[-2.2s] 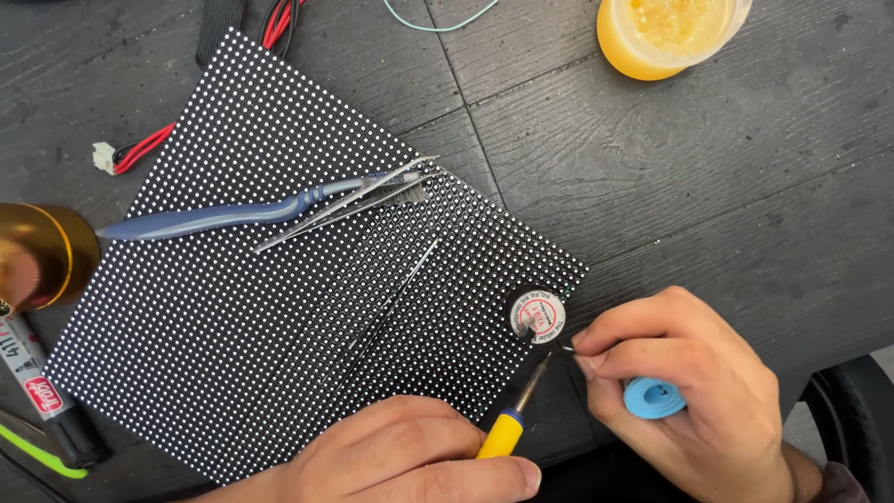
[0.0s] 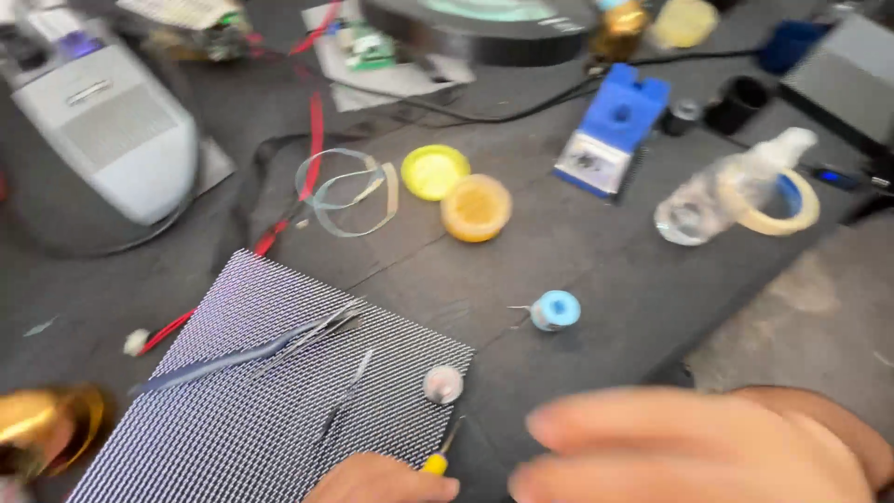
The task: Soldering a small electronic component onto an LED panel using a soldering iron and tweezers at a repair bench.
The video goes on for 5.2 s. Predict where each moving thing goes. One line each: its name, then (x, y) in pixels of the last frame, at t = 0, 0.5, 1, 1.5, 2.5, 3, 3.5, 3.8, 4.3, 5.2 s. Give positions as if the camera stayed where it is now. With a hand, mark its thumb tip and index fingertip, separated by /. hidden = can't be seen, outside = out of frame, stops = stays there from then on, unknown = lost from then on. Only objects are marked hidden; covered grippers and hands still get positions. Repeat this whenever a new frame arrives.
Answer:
yellow and blue soldering iron: (434, 465) (397, 497) (400, 474) (418, 449) (421, 447) (425, 449) (431, 450) (439, 454) (445, 458) (446, 461)
black curved tweezers: (339, 405) (361, 388) (383, 369) (578, 383) (523, 402) (524, 405) (529, 411) stops
silver straight tweezers: (310, 337) (304, 370) (321, 360) stops
left hand: (449, 488)/(447, 493) outside outside outside (424, 490)/(431, 474) (429, 495)/(437, 471) (412, 492)/(446, 474) (417, 496)/(451, 474) (427, 501)/(455, 477) outside/(459, 480)
right hand: (660, 471)/(568, 452) (324, 433)/(328, 412) (369, 374)/(367, 358) (565, 390)/(553, 367) (490, 393)/(487, 390) (492, 396)/(489, 399) (499, 396)/(496, 405) (502, 396)/(505, 405) stops

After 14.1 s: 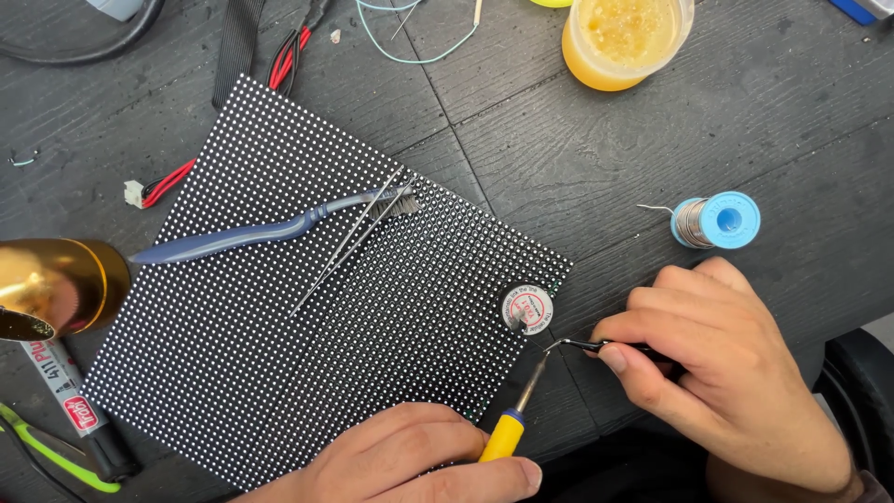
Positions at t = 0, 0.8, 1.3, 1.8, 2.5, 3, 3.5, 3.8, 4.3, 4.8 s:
yellow and blue soldering iron: (506, 435) (503, 432) (503, 431) (504, 430) (504, 429) (504, 429) (505, 428) (504, 429) (502, 433) (493, 456)
black curved tweezers: (620, 345) (621, 342) (619, 343) (619, 344) (620, 343) (620, 341) (622, 341) (622, 341) (631, 335) (672, 323)
left hand: (475, 496)/(523, 466) (475, 496)/(519, 468) (470, 495)/(520, 467) (473, 495)/(523, 468) (473, 490)/(524, 466) (473, 492)/(523, 465) (472, 492)/(523, 467) (472, 491)/(524, 464) (471, 502)/(523, 472) outside/(515, 494)
right hand: (602, 351)/(600, 352) (604, 348)/(598, 345) (605, 346)/(597, 347) (602, 348)/(599, 350) (603, 348)/(600, 347) (604, 348)/(598, 345) (604, 345)/(597, 343) (601, 349)/(593, 343) (618, 349)/(600, 334) (652, 348)/(652, 325)

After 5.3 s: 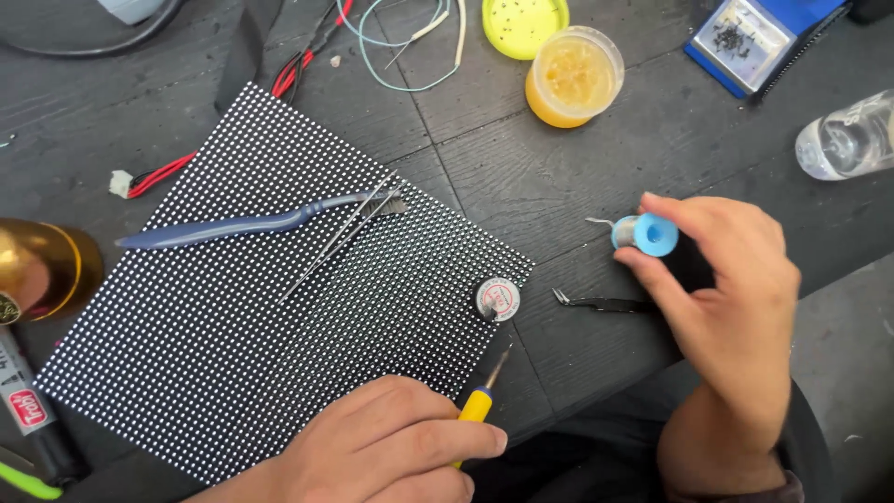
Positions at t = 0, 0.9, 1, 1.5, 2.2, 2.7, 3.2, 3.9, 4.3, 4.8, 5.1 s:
yellow and blue soldering iron: (475, 409) (461, 384) (460, 380) (462, 375) (461, 376) (460, 375) (459, 376) (458, 376) (460, 377) stops
blue spool of solder wire: (645, 235) (589, 349) stops
left hand: (472, 470)/(460, 482) (456, 437)/(478, 412) (454, 433)/(478, 408) (440, 431)/(479, 404) (440, 432)/(479, 405) (441, 431)/(479, 404) (442, 426)/(478, 403) (438, 429)/(478, 405) (446, 430)/(480, 407) stops
right hand: (621, 246)/(651, 205) (530, 340)/(567, 331) (529, 340)/(568, 332) (526, 341)/(563, 333) (526, 337)/(563, 333) (526, 337)/(563, 333) (526, 337)/(562, 336) (526, 335)/(562, 338) stops

